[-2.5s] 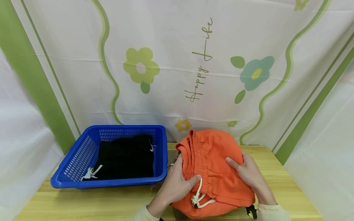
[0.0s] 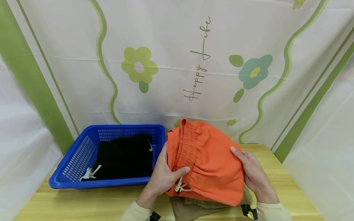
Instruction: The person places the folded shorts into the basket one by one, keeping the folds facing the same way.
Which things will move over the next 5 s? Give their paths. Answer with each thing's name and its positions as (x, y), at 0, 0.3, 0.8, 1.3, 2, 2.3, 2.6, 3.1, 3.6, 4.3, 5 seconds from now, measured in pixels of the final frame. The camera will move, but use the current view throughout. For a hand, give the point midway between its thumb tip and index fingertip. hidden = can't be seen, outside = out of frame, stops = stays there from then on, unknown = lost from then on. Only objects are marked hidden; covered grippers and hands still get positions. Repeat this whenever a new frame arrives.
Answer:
orange shorts with white drawstring: (206, 162) (206, 163) (205, 165) (205, 167) (203, 166) (203, 167) (202, 169) (193, 168) (178, 164) (154, 157) (142, 150)
left hand: (182, 150) (183, 152) (189, 158) (190, 158) (187, 158) (185, 157) (183, 157) (174, 157) (156, 151) (131, 142) (119, 136)
right hand: (229, 152) (227, 151) (229, 148) (227, 149) (228, 149) (226, 149) (227, 149) (217, 152) (205, 147) (182, 136) (173, 127)

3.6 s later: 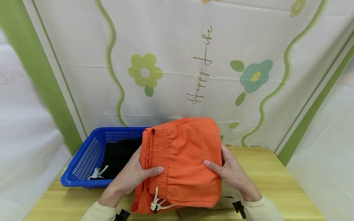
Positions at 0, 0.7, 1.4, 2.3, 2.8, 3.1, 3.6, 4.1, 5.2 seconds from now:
orange shorts with white drawstring: (181, 164) (158, 158) (148, 151) (131, 139) (125, 142) (124, 147) (123, 153) stops
left hand: (161, 152) (137, 143) (126, 137) (110, 126) (107, 128) (109, 134) (107, 138) (105, 143) (98, 146)
right hand: (207, 148) (185, 138) (176, 129) (162, 119) (155, 124) (154, 129) (153, 137) (153, 140) (153, 141)

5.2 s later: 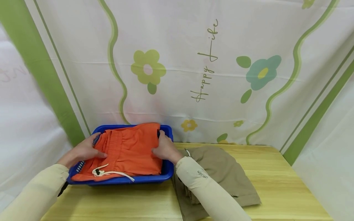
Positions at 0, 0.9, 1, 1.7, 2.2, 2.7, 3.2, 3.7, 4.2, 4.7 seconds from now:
orange shorts with white drawstring: (124, 153) (128, 152) stops
left hand: (101, 144) (119, 154) stops
right hand: (156, 139) (143, 155) (144, 156) (146, 158) (148, 158) (142, 155) (140, 157) unknown

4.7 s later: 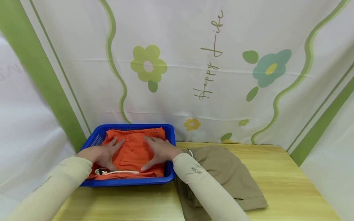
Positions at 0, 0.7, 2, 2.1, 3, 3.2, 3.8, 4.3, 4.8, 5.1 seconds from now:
khaki shorts with white drawstring: (220, 178) (220, 178) (220, 178) (220, 178) (220, 178) (220, 178) (220, 178) (220, 178) (220, 178) (221, 185)
left hand: (120, 156) (131, 149) (171, 158) (174, 159) (182, 160) (184, 161) (200, 175) (203, 186) (192, 175) (189, 172)
right hand: (141, 153) (151, 148) (209, 155) (212, 155) (221, 157) (224, 155) (235, 155) (240, 160) (239, 164) (238, 165)

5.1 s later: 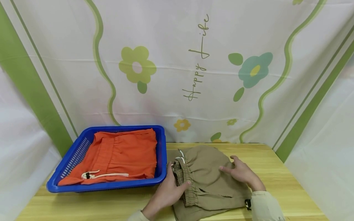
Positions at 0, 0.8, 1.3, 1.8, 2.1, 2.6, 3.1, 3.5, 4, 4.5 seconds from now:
left hand: (179, 171) (179, 173) (181, 175) (177, 174) (177, 174) (172, 172) (181, 178) (177, 177) (187, 183) (184, 173)
right hand: (227, 163) (223, 164) (220, 168) (217, 168) (217, 169) stops

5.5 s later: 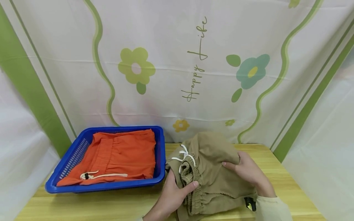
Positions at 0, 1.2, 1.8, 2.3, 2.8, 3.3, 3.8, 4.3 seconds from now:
khaki shorts with white drawstring: (211, 173) (195, 160) (180, 153) (160, 147) (137, 142) (121, 141) (113, 143) (114, 149)
left hand: (188, 171) (164, 144) (148, 141) (125, 133) (104, 128) (90, 124) (83, 121) (85, 130)
right hand: (224, 163) (220, 151) (207, 148) (188, 140) (165, 133) (149, 130) (142, 128) (146, 135)

